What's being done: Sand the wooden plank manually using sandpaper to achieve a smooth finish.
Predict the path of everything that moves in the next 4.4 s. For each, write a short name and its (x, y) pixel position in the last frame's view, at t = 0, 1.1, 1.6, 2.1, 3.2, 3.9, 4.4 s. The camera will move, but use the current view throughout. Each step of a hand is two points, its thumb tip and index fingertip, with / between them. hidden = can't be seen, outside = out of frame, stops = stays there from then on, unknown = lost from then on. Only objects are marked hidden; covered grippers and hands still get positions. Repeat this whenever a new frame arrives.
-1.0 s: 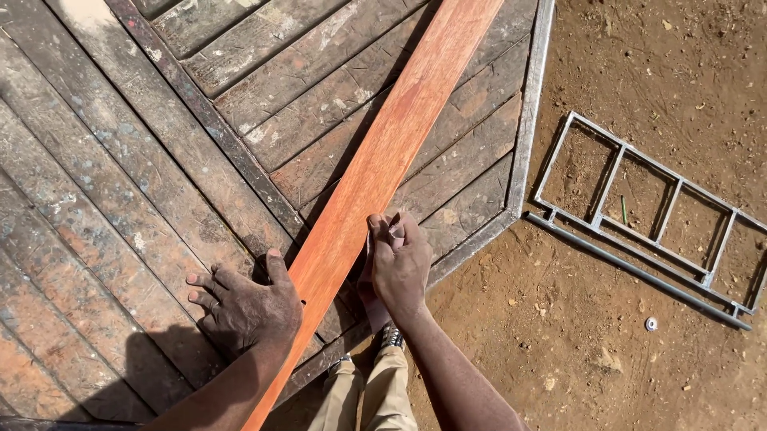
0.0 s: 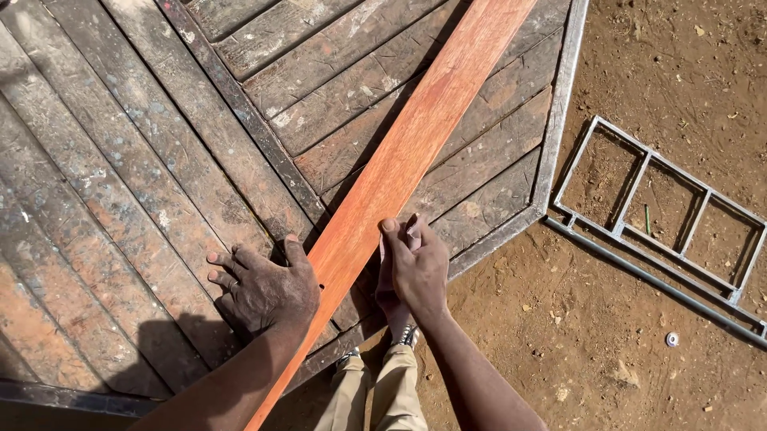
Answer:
long reddish wooden plank: (393, 174) (404, 146) (420, 135) (414, 145) (416, 152) stops
pink-backed sandpaper sheet: (393, 275) (298, 409) outside outside outside outside outside
left hand: (293, 237)/(238, 249) (277, 240)/(233, 235) (253, 271)/(239, 247) outside outside outside outside
right hand: (383, 226)/(398, 254) (286, 358)/(319, 383) outside outside outside outside outside

